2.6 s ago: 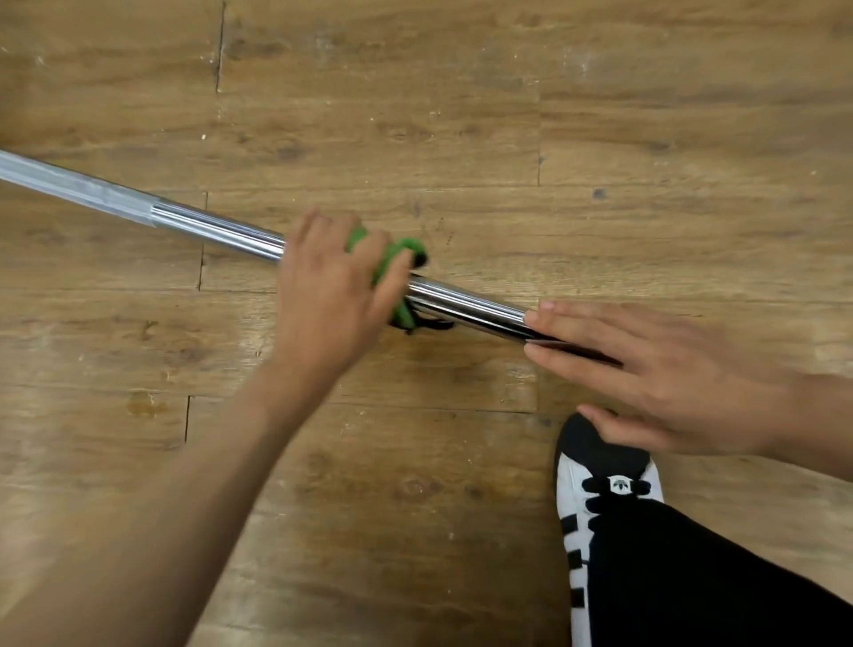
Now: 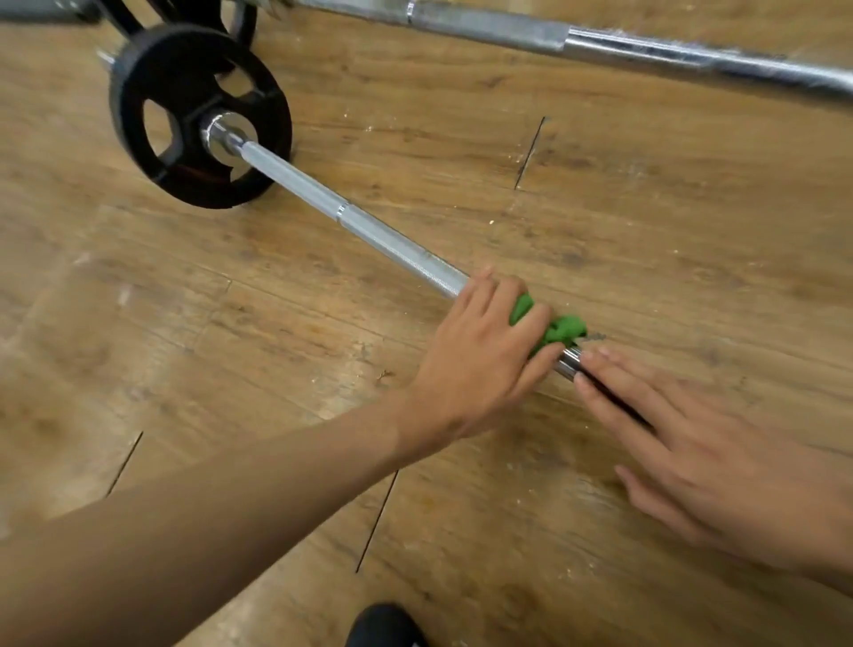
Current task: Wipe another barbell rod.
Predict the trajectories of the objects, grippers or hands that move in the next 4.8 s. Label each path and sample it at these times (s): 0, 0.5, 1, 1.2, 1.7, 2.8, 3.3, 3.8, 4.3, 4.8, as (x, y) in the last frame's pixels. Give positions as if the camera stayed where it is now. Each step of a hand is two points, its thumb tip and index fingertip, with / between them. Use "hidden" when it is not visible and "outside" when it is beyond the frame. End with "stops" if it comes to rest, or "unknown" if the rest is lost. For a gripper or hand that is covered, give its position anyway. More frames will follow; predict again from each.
green cleaning cloth with black trim: (549, 327) (481, 294) (538, 406) (497, 411) (408, 364) (429, 306) (434, 289) (514, 314) (493, 288) (450, 258)
chrome barbell with small black weight plate: hidden (424, 271) (417, 336) (395, 350) (396, 381) (454, 333) (458, 317) (462, 289) (463, 283) (479, 286)
left hand: (554, 340)/(530, 321) (487, 303)/(472, 294) (538, 424)/(524, 398) (493, 423)/(477, 397) (416, 371)/(401, 370) (432, 304)/(419, 291) (443, 281)/(418, 273) (516, 321)/(502, 304) (500, 302)/(484, 285) (460, 246)/(437, 250)

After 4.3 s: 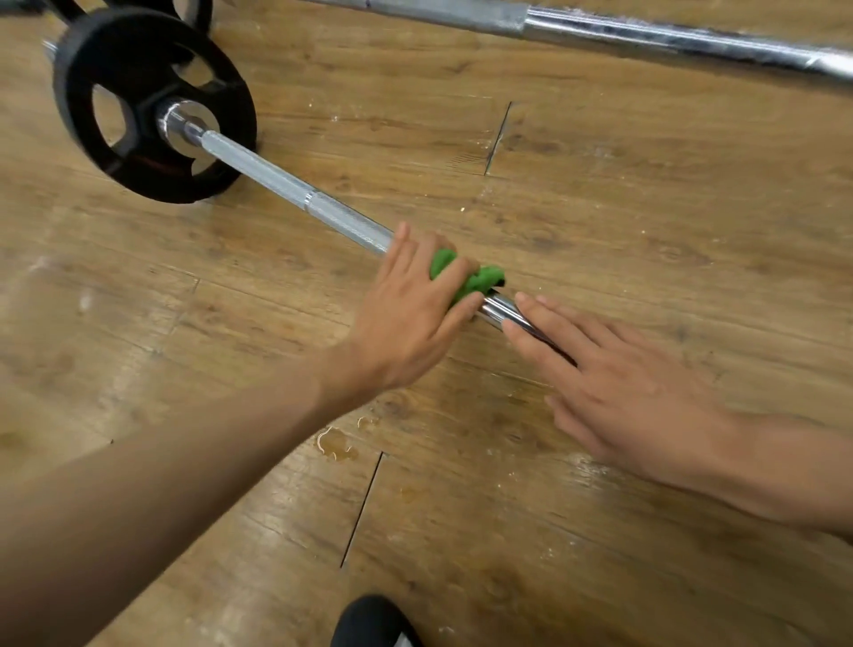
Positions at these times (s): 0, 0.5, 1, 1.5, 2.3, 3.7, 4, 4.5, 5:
green cleaning cloth with black trim: (464, 275) (419, 246) (449, 266) (497, 303) (417, 253) (491, 285) (421, 261) (460, 284) (434, 266)
chrome barbell with small black weight plate: (433, 271) (449, 274) (466, 289) (461, 275) (456, 282) (457, 278) (456, 282) (459, 283) (451, 282)
left hand: (471, 288)/(455, 273) (428, 233)/(407, 239) (454, 266)/(433, 259) (500, 305)/(487, 289) (419, 245)/(402, 247) (500, 306)/(490, 285) (423, 245)/(402, 248) (457, 260)/(447, 263) (451, 267)/(447, 252)
right hand: (556, 398)/(520, 316) (545, 354)/(499, 285) (594, 380)/(520, 306) (588, 386)/(532, 316) (602, 405)/(556, 326) (603, 396)/(567, 326) (603, 393)/(566, 327) (593, 395)/(564, 328) (591, 395)/(561, 332)

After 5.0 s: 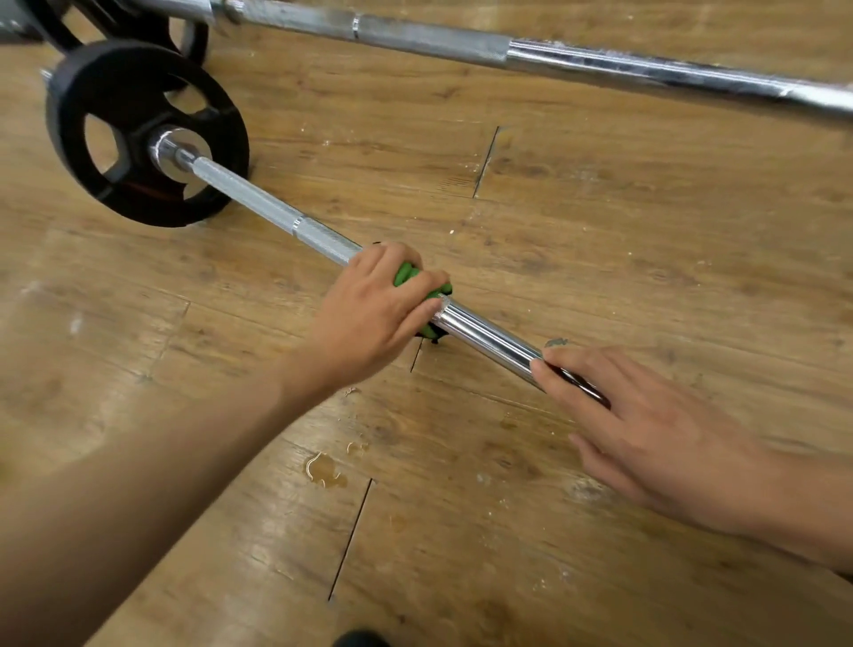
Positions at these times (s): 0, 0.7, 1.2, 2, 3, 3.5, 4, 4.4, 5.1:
green cleaning cloth with black trim: (421, 292) (390, 283) (452, 313) (483, 334) (407, 269) (379, 265) (361, 252) (367, 250) (352, 251)
chrome barbell with small black weight plate: (437, 308) (444, 311) (441, 316) (444, 312) (434, 301) (408, 294) (383, 271) (389, 275) (379, 275)
left hand: (437, 293)/(434, 277) (402, 255)/(389, 263) (463, 301)/(457, 304) (495, 342)/(486, 319) (410, 273)/(407, 258) (386, 275)/(384, 250) (373, 254)/(374, 238) (372, 256)/(374, 238) (356, 247)/(364, 241)
right hand: (579, 423)/(547, 359) (578, 435)/(544, 362) (572, 436)/(544, 365) (565, 436)/(542, 359) (473, 370)/(462, 299) (442, 347)/(417, 270) (437, 341)/(393, 261) (450, 355)/(397, 263) (425, 335)/(379, 257)

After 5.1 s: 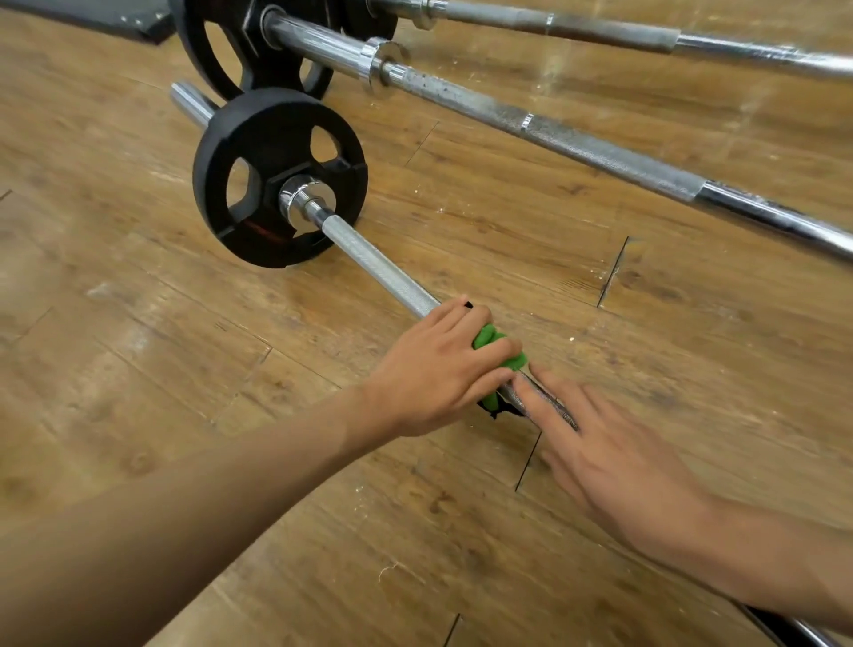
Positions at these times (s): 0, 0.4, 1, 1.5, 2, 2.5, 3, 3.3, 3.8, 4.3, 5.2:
green cleaning cloth with black trim: (494, 362) (514, 366) (508, 388) (453, 333) (439, 325) (410, 299) (454, 341) (374, 261) (395, 283) (472, 350) (434, 317)
chrome barbell with small black weight plate: (513, 388) (503, 372) (528, 410) (501, 379) (498, 381) (492, 376) (495, 382) (492, 375) (492, 374) (503, 388) (491, 374)
left hand: (509, 364)/(504, 349) (535, 379)/(520, 372) (504, 387)/(509, 364) (463, 316)/(448, 312) (455, 329)/(441, 309) (423, 290)/(404, 280) (459, 350)/(455, 332) (391, 255)/(372, 264) (397, 262)/(383, 264) (497, 363)/(473, 348) (438, 325)/(435, 307)
right hand: (552, 465)/(523, 374) (594, 504)/(534, 390) (562, 466)/(546, 400) (573, 474)/(528, 399) (536, 473)/(528, 400) (538, 477)/(529, 401) (538, 486)/(524, 402) stops

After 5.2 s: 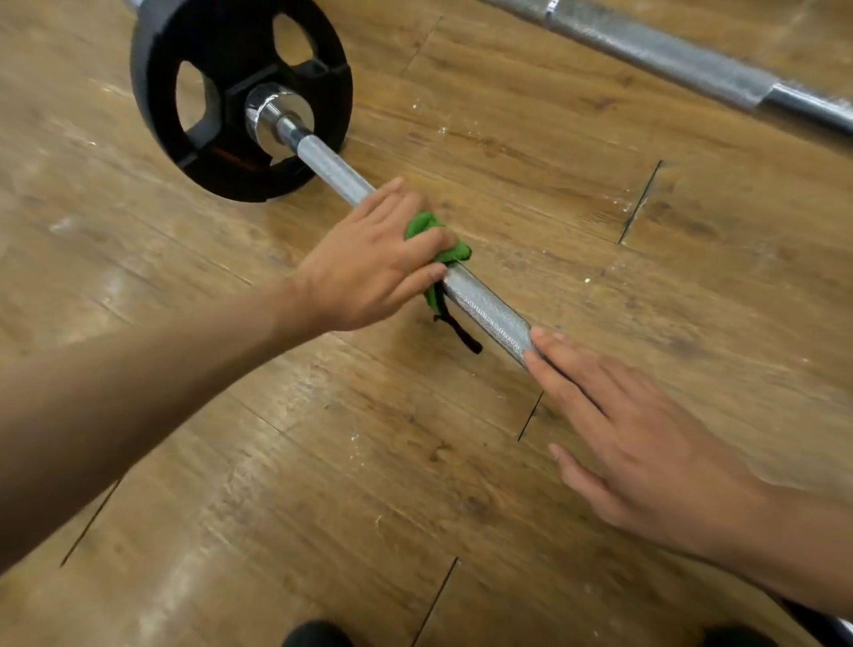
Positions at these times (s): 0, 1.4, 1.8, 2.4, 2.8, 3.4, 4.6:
green cleaning cloth with black trim: (435, 253) hidden hidden hidden (421, 336) (454, 331) (394, 278)
chrome barbell with small black weight plate: (498, 319) hidden hidden hidden (457, 383) (480, 378) (459, 356)

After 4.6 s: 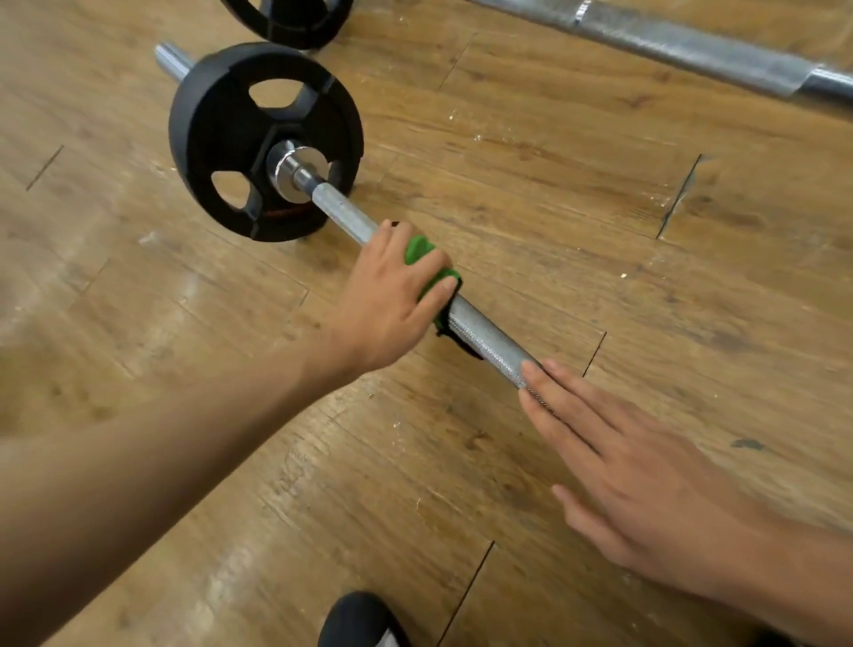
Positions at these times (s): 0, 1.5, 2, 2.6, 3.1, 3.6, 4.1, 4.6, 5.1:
green cleaning cloth with black trim: (433, 273) (358, 192) (356, 195) (325, 135) (327, 123) (325, 129) (325, 129) (345, 98) (318, 133)
chrome barbell with small black weight plate: (493, 344) (343, 175) (315, 138) (315, 145) (309, 134) (322, 135) (334, 127) (333, 133) (302, 137)
left hand: (446, 275)/(433, 277) (310, 152)/(313, 122) (275, 72)/(303, 13) (255, 66)/(298, 24) (258, 62)/(303, 23) (275, 49)/(318, 15) (287, 27)/(339, 6) (283, 41)/(325, 12) (247, 80)/(284, 30)
right hand: (554, 480)/(532, 387) (334, 178)/(400, 150) (351, 165)/(378, 183) (327, 119)/(344, 136) (300, 110)/(345, 122) (305, 110)/(355, 119) (314, 119)/(352, 120) (341, 92)/(350, 119) (290, 125)/(324, 137)

